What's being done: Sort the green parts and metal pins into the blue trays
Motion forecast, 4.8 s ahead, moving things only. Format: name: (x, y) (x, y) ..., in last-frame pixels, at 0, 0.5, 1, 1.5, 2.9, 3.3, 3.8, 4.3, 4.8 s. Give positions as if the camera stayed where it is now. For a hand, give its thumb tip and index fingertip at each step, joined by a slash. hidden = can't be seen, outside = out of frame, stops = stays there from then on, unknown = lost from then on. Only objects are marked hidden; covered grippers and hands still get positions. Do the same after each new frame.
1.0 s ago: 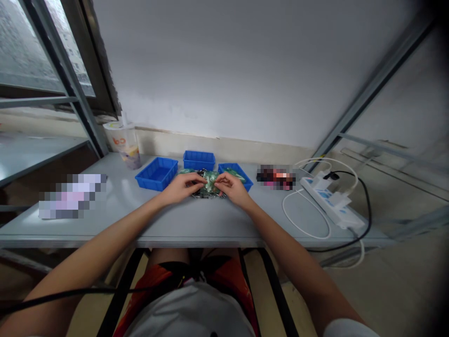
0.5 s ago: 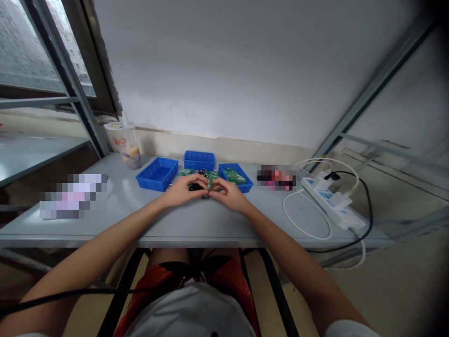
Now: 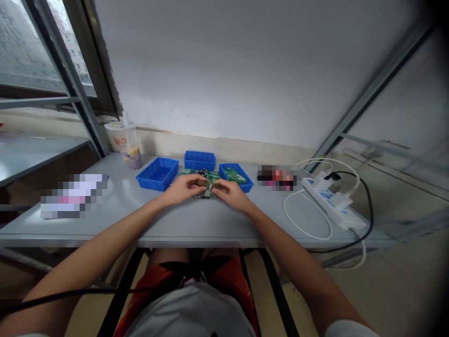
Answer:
small green plastic bag of parts: (208, 188) (208, 188) (209, 187) (209, 186) (209, 190) (208, 195) (208, 191) (209, 189) (230, 171)
left hand: (205, 189)/(208, 182) (205, 189)/(206, 187) (206, 188)/(206, 186) (205, 187)/(204, 185) (203, 188)/(204, 189) (205, 192)/(207, 192) (204, 189)/(206, 189) (203, 189)/(208, 187) (195, 178)/(199, 172)
right hand: (212, 190)/(210, 189) (212, 189)/(210, 186) (213, 188)/(211, 186) (214, 187)/(211, 184) (220, 188)/(214, 191) (210, 192)/(209, 190) (211, 192)/(208, 189) (215, 187)/(211, 187) (235, 171)/(233, 171)

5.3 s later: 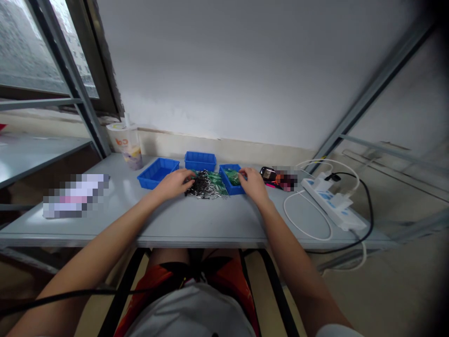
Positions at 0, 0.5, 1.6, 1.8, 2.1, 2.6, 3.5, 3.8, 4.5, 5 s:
small green plastic bag of parts: (190, 174) (190, 174) (202, 177) (202, 175) (202, 177) (202, 173) (203, 173) (203, 174) stops
left hand: (193, 181)/(196, 178) (196, 188)/(201, 186) (199, 177)/(198, 178) (198, 178)/(201, 172) (200, 181)/(198, 182) (198, 177)/(193, 185) (199, 177)/(197, 183) (199, 177)/(197, 178) (198, 175)/(198, 173) (198, 175)/(197, 174)
right hand: (240, 175)/(237, 174) (217, 191)/(217, 188) (208, 174)/(208, 163) (207, 176)/(208, 163) (207, 176)/(207, 165) (205, 178)/(204, 168) (205, 176)/(202, 175) (204, 177)/(203, 177) (204, 179)/(202, 180) (204, 180)/(204, 182)

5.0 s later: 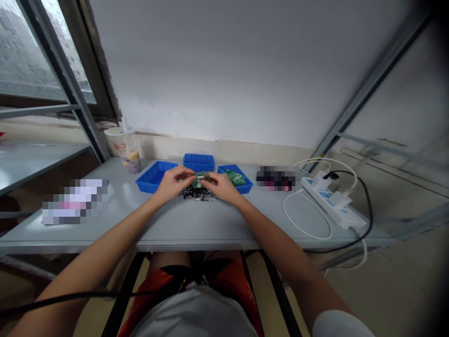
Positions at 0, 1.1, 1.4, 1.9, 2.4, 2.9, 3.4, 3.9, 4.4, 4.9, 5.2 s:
left hand: (195, 178)/(195, 176) (195, 178)/(195, 177) (196, 177)/(197, 178) (197, 181)/(197, 178) (194, 176)/(196, 172) (195, 176)/(196, 177) (195, 176)/(194, 166) (198, 182)/(206, 179) (197, 181)/(198, 172) (197, 181)/(195, 180) (197, 180)/(197, 177)
right hand: (202, 182)/(202, 184) (201, 183)/(205, 186) (201, 181)/(205, 184) (203, 177)/(209, 175) (202, 181)/(200, 179) (207, 174)/(202, 172) (204, 177)/(201, 174) (199, 183)/(197, 173) (206, 176)/(204, 165) (204, 177)/(201, 171) (203, 178)/(201, 173)

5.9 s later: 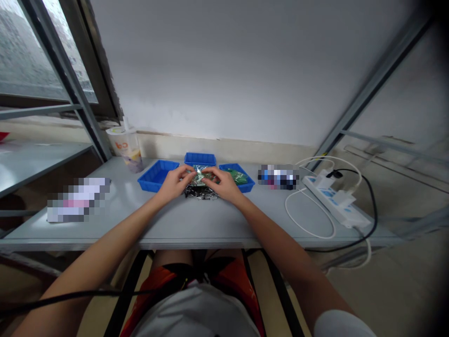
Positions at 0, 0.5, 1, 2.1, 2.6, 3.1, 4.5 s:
left hand: (195, 174)/(195, 175) (196, 175)/(197, 173) (196, 176)/(197, 175) (196, 177)/(198, 176) (196, 177)/(198, 176) (196, 177)/(198, 176) (197, 175)/(196, 163)

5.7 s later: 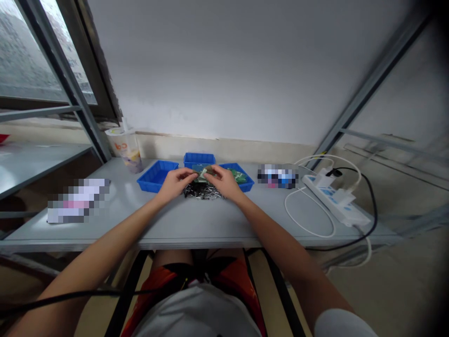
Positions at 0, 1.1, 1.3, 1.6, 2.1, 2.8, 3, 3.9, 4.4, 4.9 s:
small green plastic bag of parts: (202, 174) (230, 174) (231, 175) (239, 174) (239, 174) (239, 174) (239, 174) (239, 174) hidden hidden
small green plastic bag of parts: hidden (213, 178) (213, 178) (213, 178) (215, 174) (206, 172) (208, 170) (209, 166) (208, 170) (208, 172)
left hand: (196, 175)/(196, 176) (195, 179)/(199, 176) (194, 178)/(196, 175) (195, 171)/(199, 170) (212, 168)/(212, 170) (201, 168)/(202, 167) (202, 168)/(204, 163) (204, 170)/(203, 172) (203, 170)/(206, 170) (206, 174)/(206, 174)
right hand: (205, 175)/(205, 174) (230, 170)/(234, 173) (226, 169)/(232, 173) (227, 165)/(230, 166) (223, 169)/(222, 167) (209, 171)/(207, 170) (211, 168)/(209, 169) (209, 170)/(210, 167) (210, 170)/(214, 175) (212, 169)/(213, 174)

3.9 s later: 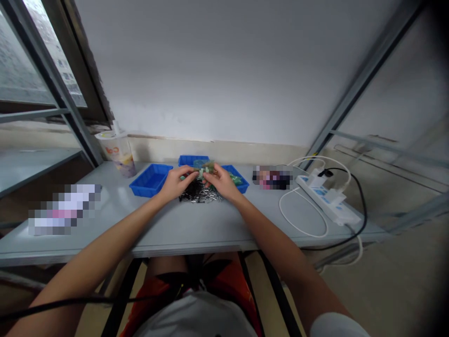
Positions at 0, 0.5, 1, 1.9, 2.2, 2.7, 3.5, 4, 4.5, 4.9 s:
right hand: (203, 173)/(204, 170) (204, 173)/(208, 178) (206, 172)/(207, 177) (206, 172)/(212, 182) (207, 170)/(214, 180) (209, 168)/(211, 175) (209, 170)/(209, 173) stops

